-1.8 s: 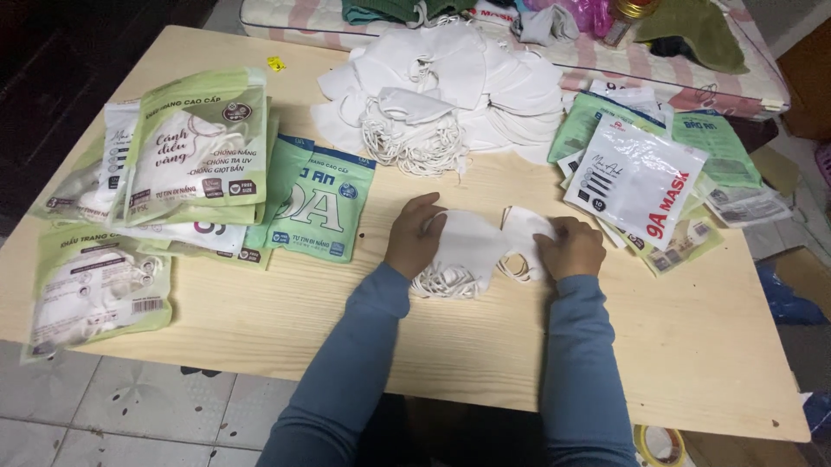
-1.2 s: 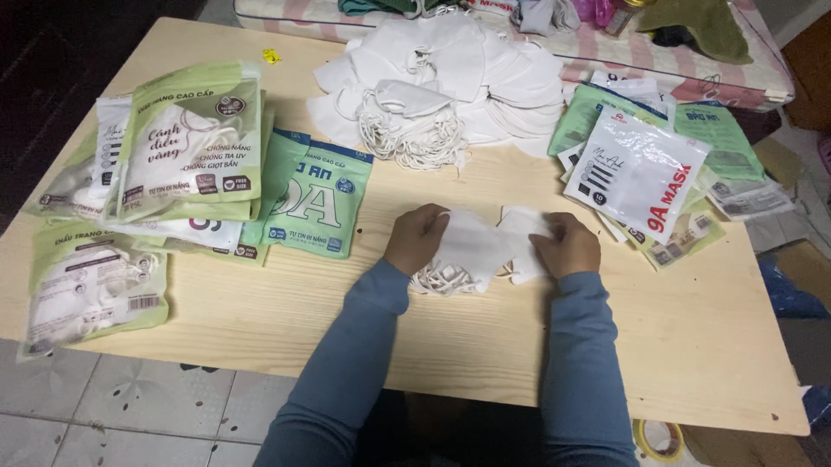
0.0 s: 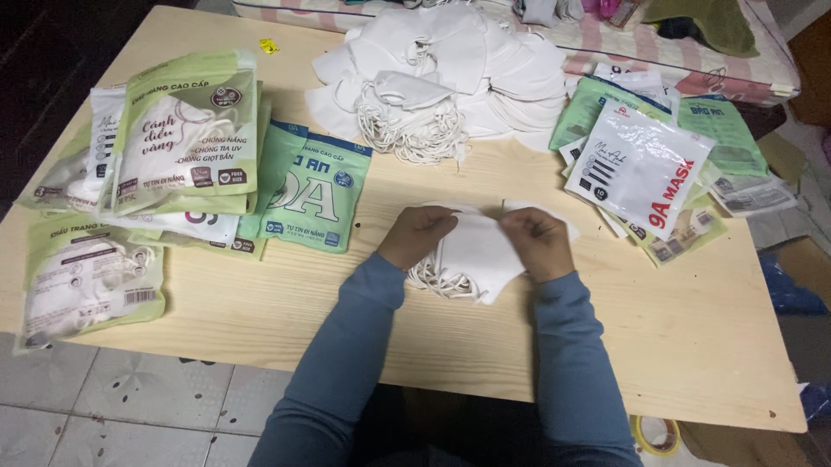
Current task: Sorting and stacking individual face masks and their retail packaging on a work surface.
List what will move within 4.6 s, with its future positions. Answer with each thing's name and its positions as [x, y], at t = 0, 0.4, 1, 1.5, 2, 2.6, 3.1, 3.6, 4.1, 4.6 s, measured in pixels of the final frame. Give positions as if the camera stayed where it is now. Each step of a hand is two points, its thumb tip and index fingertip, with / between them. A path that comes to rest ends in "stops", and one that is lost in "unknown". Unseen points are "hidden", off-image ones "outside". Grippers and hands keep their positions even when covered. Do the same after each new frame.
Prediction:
stack of white face masks: [457, 263] [463, 259] [461, 259] [450, 265] [459, 253] [382, 185] [440, 248] [448, 252] [443, 250] [439, 266]
stack of white face masks: hidden hidden hidden hidden hidden [394, 235] [444, 231] stops
white folded face mask: [545, 218] [530, 227] [527, 227] [497, 236] [472, 241] hidden hidden hidden hidden hidden
white folded face mask: hidden hidden hidden hidden hidden hidden hidden [552, 218] [529, 234] [464, 253]
left hand: [453, 219]/[457, 217] [449, 219]/[454, 217] [450, 218]/[453, 217] [446, 215]/[449, 214] [452, 212]/[454, 208] [368, 176]/[395, 160] [430, 210]/[430, 198] [442, 218]/[444, 208] [438, 214]/[444, 206] [440, 211]/[452, 207]
right hand: [504, 218]/[506, 215] [540, 231]/[565, 212] [539, 224]/[555, 214] [513, 226]/[518, 205] [484, 231]/[491, 212] [411, 263]/[413, 244] [526, 219]/[527, 209] [546, 224]/[574, 202] [553, 207]/[565, 203] [475, 229]/[481, 221]

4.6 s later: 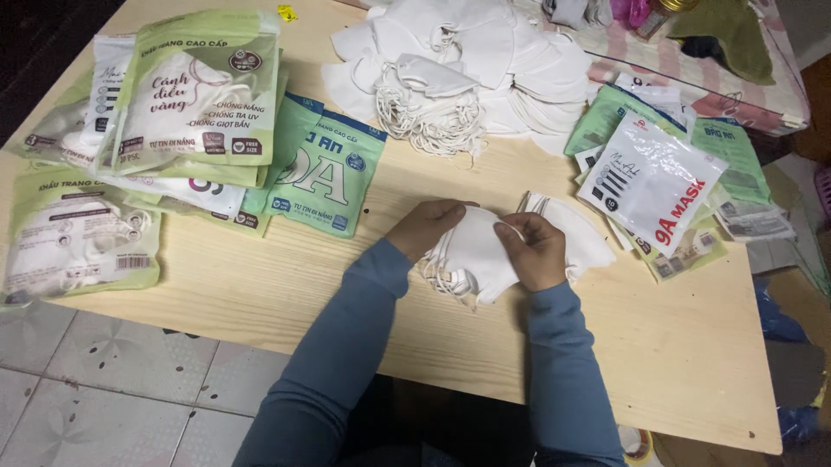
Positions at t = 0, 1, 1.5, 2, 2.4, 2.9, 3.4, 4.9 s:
stack of white face masks: [457, 262] [468, 254] [463, 251] [462, 260] [467, 253] stops
white folded face mask: [578, 233] [567, 227] [556, 229] [484, 248] [484, 247] [486, 246] [484, 246] hidden
white folded face mask: hidden hidden hidden [583, 235] [583, 235] [566, 225] [568, 226] [483, 245]
right hand: [496, 228]/[503, 221] [566, 230]/[593, 216] [580, 213]/[593, 209] [503, 225]/[511, 219] [532, 211]/[536, 212] [565, 231]/[589, 218] [588, 220]/[607, 217] [566, 223]/[594, 209]

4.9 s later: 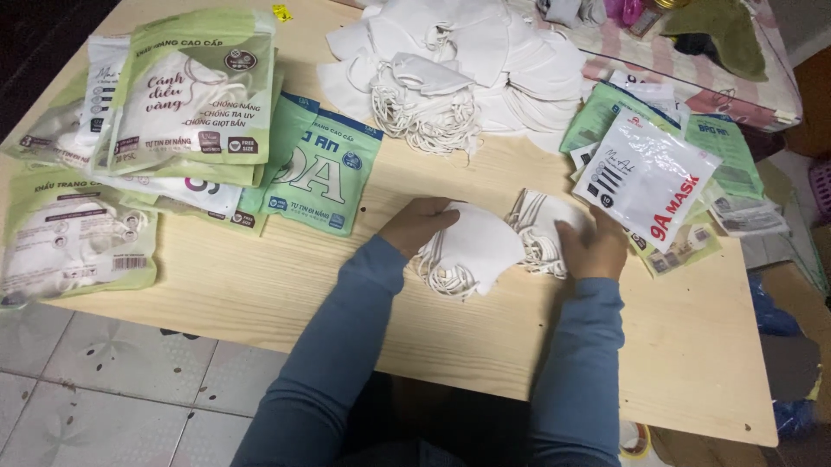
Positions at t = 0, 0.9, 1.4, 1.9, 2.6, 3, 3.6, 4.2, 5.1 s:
stack of white face masks: [462, 250] [462, 250] [462, 250] [461, 249] [453, 260] [455, 261] [454, 232] [454, 254] [459, 247]
white folded face mask: [558, 221] [560, 220] [558, 220] [564, 225] [485, 251] [485, 254] [465, 224] hidden hidden
white folded face mask: hidden hidden hidden hidden [570, 227] [570, 227] [557, 254] [483, 245] [476, 240]
left hand: [458, 214]/[465, 203] [457, 214]/[463, 205] [457, 210]/[459, 202] [458, 208]/[457, 198] [462, 208]/[458, 198] [463, 216]/[467, 204] [444, 196]/[445, 185] [459, 207]/[465, 199] [457, 216]/[460, 196]
right hand: [562, 221]/[590, 206] [568, 229]/[587, 221] [578, 217]/[583, 209] [610, 208]/[613, 207] [503, 222]/[505, 217] [496, 222]/[499, 218] [583, 225]/[580, 218] [502, 217]/[504, 215] [518, 210]/[517, 207]

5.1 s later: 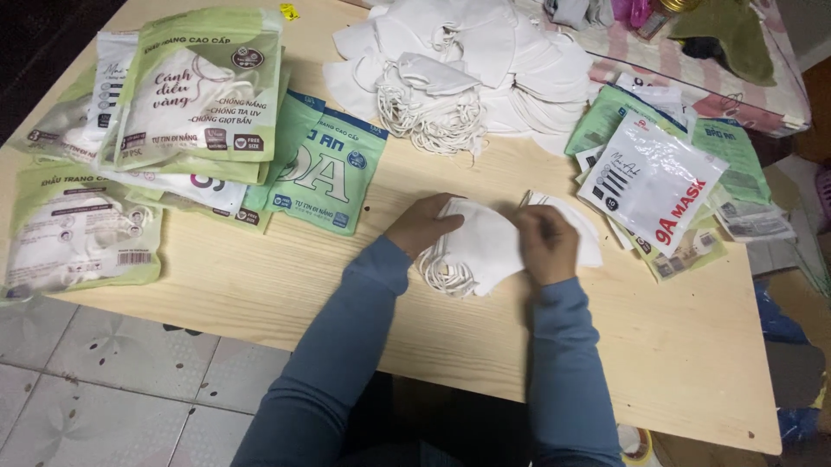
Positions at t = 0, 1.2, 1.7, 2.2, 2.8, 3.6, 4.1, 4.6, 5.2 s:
white folded face mask: [580, 231] [518, 234] [482, 246] [483, 221] [475, 235] hidden hidden hidden hidden
white folded face mask: hidden hidden [573, 229] [557, 226] [560, 227] [481, 243] [483, 242] [483, 242] hidden
white folded face mask: hidden hidden hidden hidden hidden [574, 225] [557, 222] [567, 212] [488, 240]
left hand: [463, 218]/[466, 198] [464, 200]/[470, 208] [464, 215]/[460, 217] [455, 188]/[458, 185] [456, 203]/[454, 203] [461, 208]/[462, 210] [458, 208]/[460, 209] [454, 209]/[455, 206] [464, 202]/[466, 202]
right hand: [524, 213]/[524, 210] [537, 217]/[546, 211] [505, 218]/[509, 215] [558, 231]/[584, 215] [582, 212]/[585, 213] [513, 216]/[515, 214] [559, 233]/[582, 218] [602, 211]/[614, 208] [518, 225]/[527, 220]

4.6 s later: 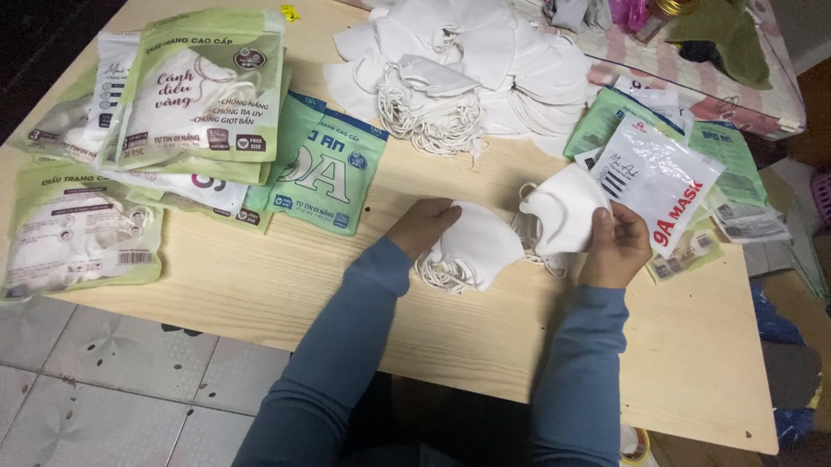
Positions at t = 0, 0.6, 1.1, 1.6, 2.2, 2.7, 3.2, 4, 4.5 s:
white folded face mask: [565, 211] [488, 239] [483, 240] [496, 239] [481, 243] [482, 242] [484, 246] [480, 246] hidden
white folded face mask: hidden [560, 221] [560, 221] [560, 221] [560, 221] [560, 221] [559, 219] [602, 220] [554, 251]
left hand: [454, 208]/[454, 205] [464, 201]/[465, 202] [460, 201]/[460, 204] [457, 196]/[457, 200] [456, 212]/[457, 209] [455, 219]/[464, 194] [455, 225]/[474, 212] [469, 205]/[473, 212] [472, 206]/[471, 212]
right hand: [599, 211]/[611, 208] [517, 224]/[525, 220] [515, 219]/[522, 216] [522, 220]/[529, 216] [560, 217]/[571, 212] [551, 229]/[594, 206] [548, 230]/[598, 204] [586, 212]/[593, 213] [511, 222]/[513, 220]

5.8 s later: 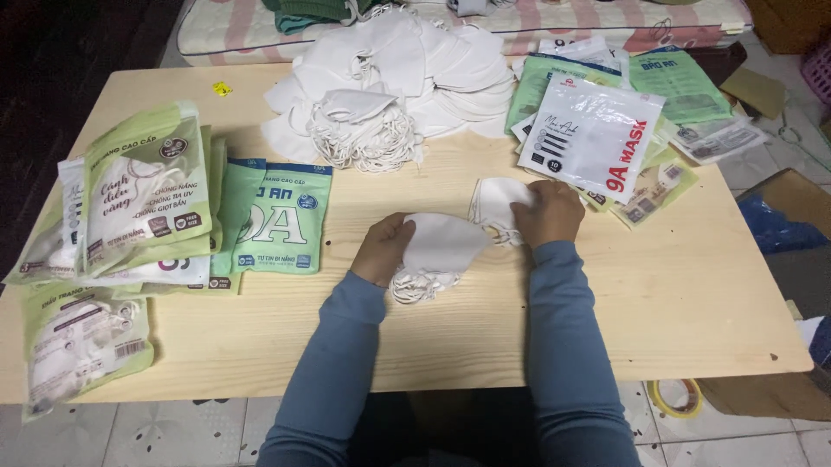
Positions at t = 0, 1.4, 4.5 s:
white folded face mask: [505, 204] [442, 240] hidden
left hand: [414, 222]/[424, 214] [409, 219]/[418, 217] outside
right hand: [516, 207]/[533, 188] [465, 216]/[470, 210] unknown

